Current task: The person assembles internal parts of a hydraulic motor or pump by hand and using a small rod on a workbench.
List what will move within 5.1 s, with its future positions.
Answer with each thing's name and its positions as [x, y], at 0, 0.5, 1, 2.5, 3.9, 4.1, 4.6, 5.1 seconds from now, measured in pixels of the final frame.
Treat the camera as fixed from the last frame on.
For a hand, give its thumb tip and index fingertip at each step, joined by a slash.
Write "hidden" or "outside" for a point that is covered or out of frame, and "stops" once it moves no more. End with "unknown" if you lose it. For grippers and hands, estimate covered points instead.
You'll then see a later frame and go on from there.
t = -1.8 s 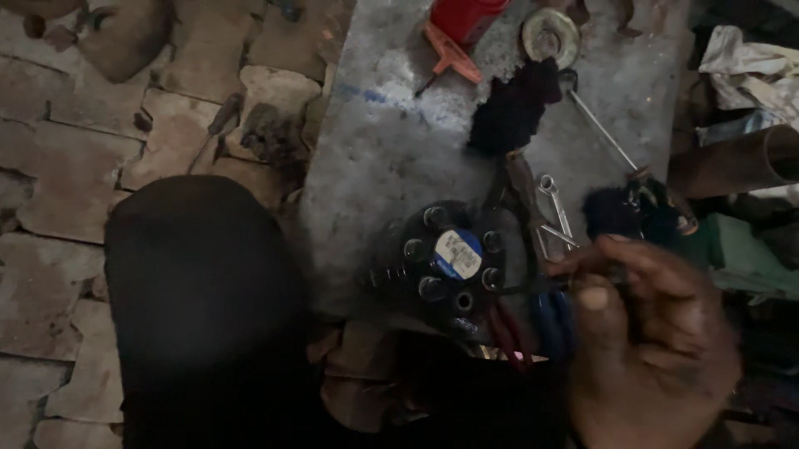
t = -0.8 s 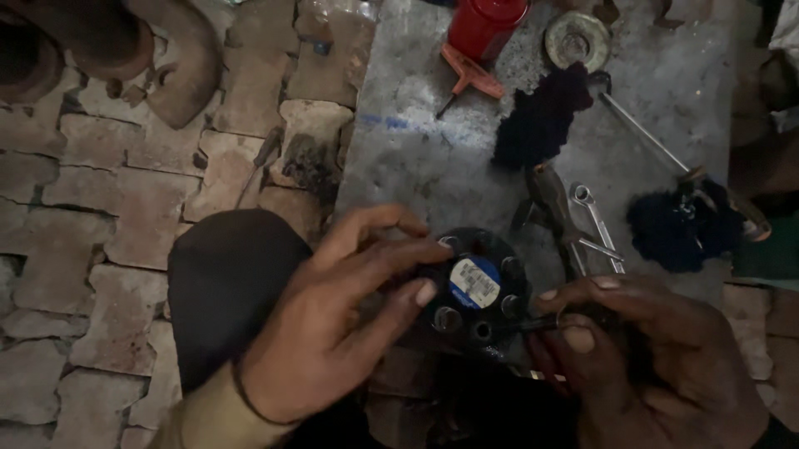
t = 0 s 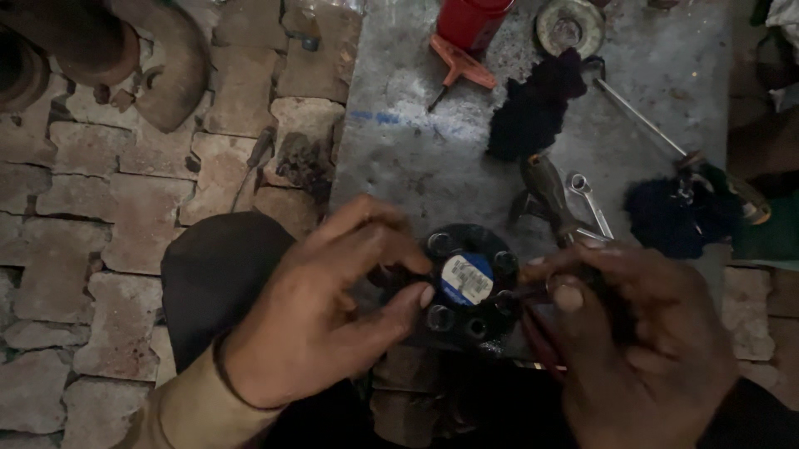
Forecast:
dark steel bolt with washer: [537, 291] [513, 287] [505, 289] [498, 289] stops
left hand: [427, 295]/[419, 268] [436, 290]/[424, 262] [433, 294]/[421, 273] [446, 297]/[423, 259] [415, 301]/[426, 263] [445, 293]/[421, 266] [451, 292]/[430, 248] [429, 291]/[425, 263]
right hand: [570, 273]/[591, 247] [546, 275]/[565, 249] [539, 278]/[563, 254] [532, 278]/[556, 256] [522, 281]/[551, 256] stops

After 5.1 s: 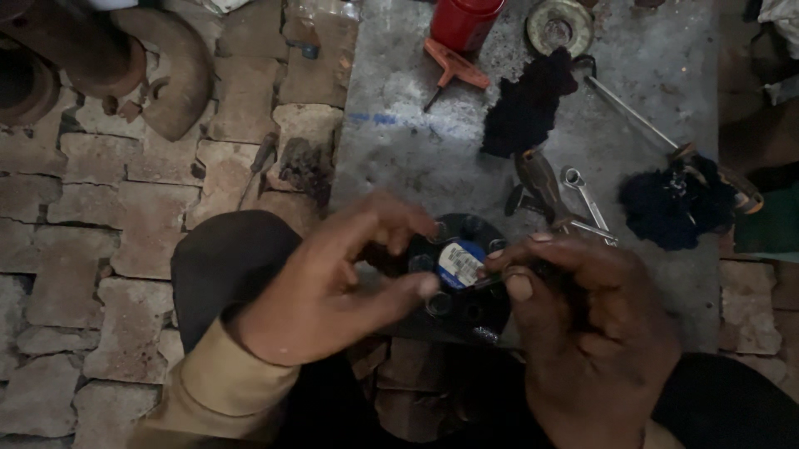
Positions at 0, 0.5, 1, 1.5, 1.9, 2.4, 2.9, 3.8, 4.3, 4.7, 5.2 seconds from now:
dark steel bolt with washer: [494, 281] [494, 281] [494, 282] [494, 282] [496, 282] [493, 280] [492, 282] [492, 283] [494, 260] [440, 280] [445, 301]
dark steel bolt with washer: [421, 264] [421, 266] [421, 265] [419, 265] [422, 267] [420, 264] [419, 261] [423, 257] [422, 256] [325, 195] [341, 203]
left hand: [426, 282]/[422, 254] [425, 295]/[426, 253] [417, 289]/[424, 257] [414, 286]/[423, 266] [409, 290]/[416, 262] [423, 281]/[418, 256] [443, 279]/[414, 257] [435, 286]/[417, 247] [435, 280]/[433, 242] [321, 197]/[312, 172] [351, 209]/[338, 178]
right hand: [515, 270]/[541, 242] [518, 274]/[546, 246] [517, 276]/[543, 246] [518, 278]/[541, 248] [521, 273]/[545, 247] [521, 274]/[546, 246] [514, 277]/[541, 249] [514, 277]/[543, 249] [537, 244]/[564, 218] [436, 261]/[460, 230] [463, 273]/[460, 210]

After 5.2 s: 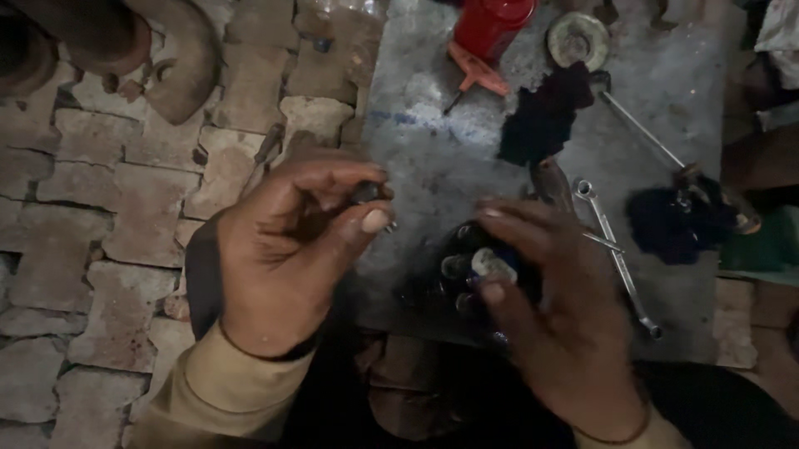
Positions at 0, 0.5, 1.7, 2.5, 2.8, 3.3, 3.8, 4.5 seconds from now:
dark steel bolt with washer: [466, 303] [529, 287] [482, 310] hidden hidden hidden hidden hidden
dark steel bolt with washer: [372, 201] hidden hidden [437, 249] [430, 236] [399, 232] [390, 227] [395, 233]
left hand: [382, 208]/[371, 176] [507, 288]/[502, 237] [440, 273]/[448, 249] [431, 267]/[433, 236] [430, 251]/[424, 223] [397, 250]/[393, 225] [387, 237]/[387, 212] [393, 243]/[393, 218]
right hand: [484, 277]/[486, 215] [529, 310]/[560, 277] [494, 319]/[519, 301] [441, 315]/[466, 277] [446, 310]/[457, 278] [446, 308]/[456, 277] [465, 306]/[485, 281] [453, 299]/[492, 278]

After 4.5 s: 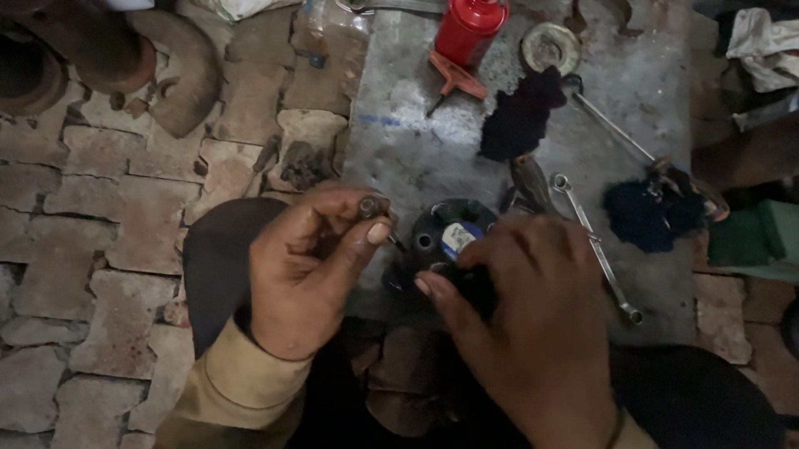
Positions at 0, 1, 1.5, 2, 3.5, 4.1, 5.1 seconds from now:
dark steel bolt with washer: [380, 218] [361, 204] [369, 217] [370, 217] [381, 202] [382, 211] [379, 214]
left hand: [378, 228]/[377, 205] [343, 188]/[348, 151] [355, 190]/[366, 159] [366, 203]/[372, 163] [375, 221]/[379, 177] [376, 227]/[376, 182] [374, 229]/[372, 181]
right hand: [436, 280]/[471, 258] [449, 286]/[463, 262] [447, 293]/[441, 258] [438, 293]/[468, 251] [449, 297]/[437, 269] [450, 291]/[464, 254] [446, 280]/[441, 243]

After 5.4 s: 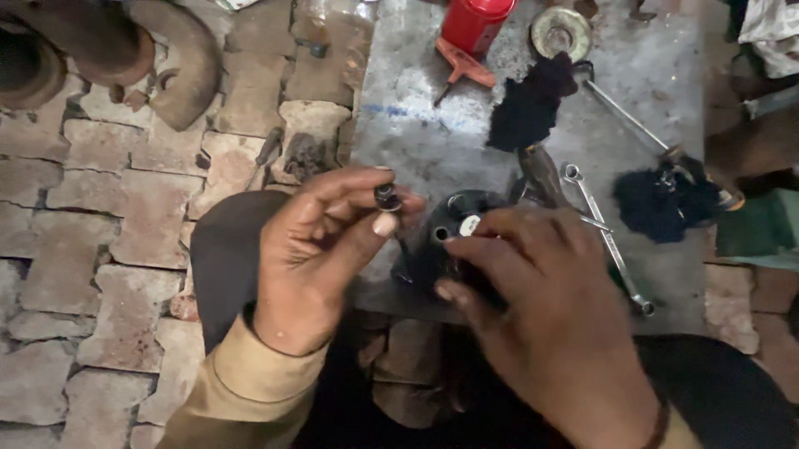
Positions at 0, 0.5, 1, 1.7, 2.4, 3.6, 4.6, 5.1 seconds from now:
dark steel bolt with washer: [391, 208] [393, 208] [392, 213] [368, 232] [546, 231] [549, 229] [503, 211] [432, 230]
left hand: [384, 226]/[382, 176] [391, 232]/[389, 183] [388, 234]/[386, 187] [348, 258]/[336, 204] [441, 275]/[453, 247] [425, 296]/[412, 247] [412, 294]/[401, 256] [410, 288]/[390, 254]
right hand: [454, 294]/[462, 248] [469, 295]/[473, 258] [467, 311]/[450, 257] [468, 293]/[431, 243] [559, 243]/[560, 208] [563, 251]/[556, 227] [491, 238]/[478, 199] [431, 255]/[422, 229]

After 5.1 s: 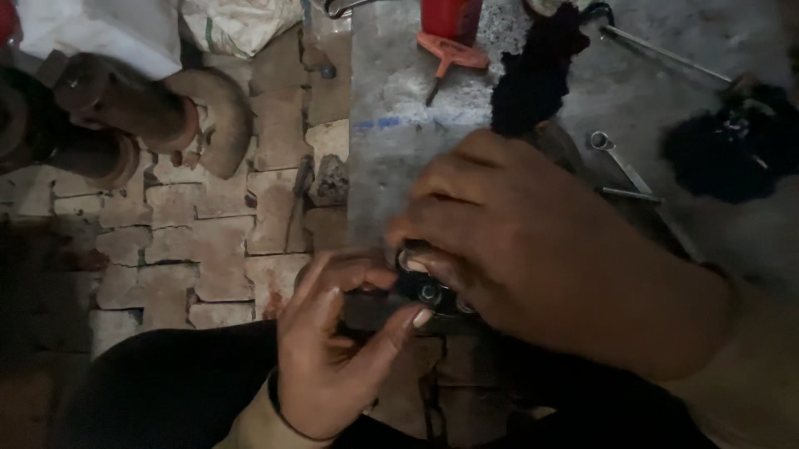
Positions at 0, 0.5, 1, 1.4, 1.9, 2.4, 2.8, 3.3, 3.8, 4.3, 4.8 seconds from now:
dark steel bolt with washer: hidden hidden hidden hidden [474, 304] [439, 315] [361, 292] [353, 304] [365, 303] hidden hidden
steel bolt with narrow head: [429, 293] [437, 295] [443, 297] [434, 296] [566, 236] [562, 241] [468, 301] [473, 305] [478, 306] [495, 309] hidden
left hand: [416, 310]/[387, 279] [401, 291]/[377, 257] [397, 275]/[389, 240] [405, 271]/[397, 232] [492, 330]/[477, 292] [466, 339]/[441, 300] [382, 308]/[363, 271] [392, 317]/[370, 276] [401, 318]/[374, 277] [446, 327]/[423, 290] [458, 316]/[434, 269]
right hand: [424, 277]/[409, 251] [404, 296]/[366, 239] [440, 323]/[446, 283] [442, 298]/[439, 275] [594, 192]/[587, 158] [584, 247]/[582, 204] [470, 304]/[476, 253] [477, 334]/[479, 254] [486, 337]/[483, 284] [500, 341]/[483, 278] [475, 351]/[466, 300]

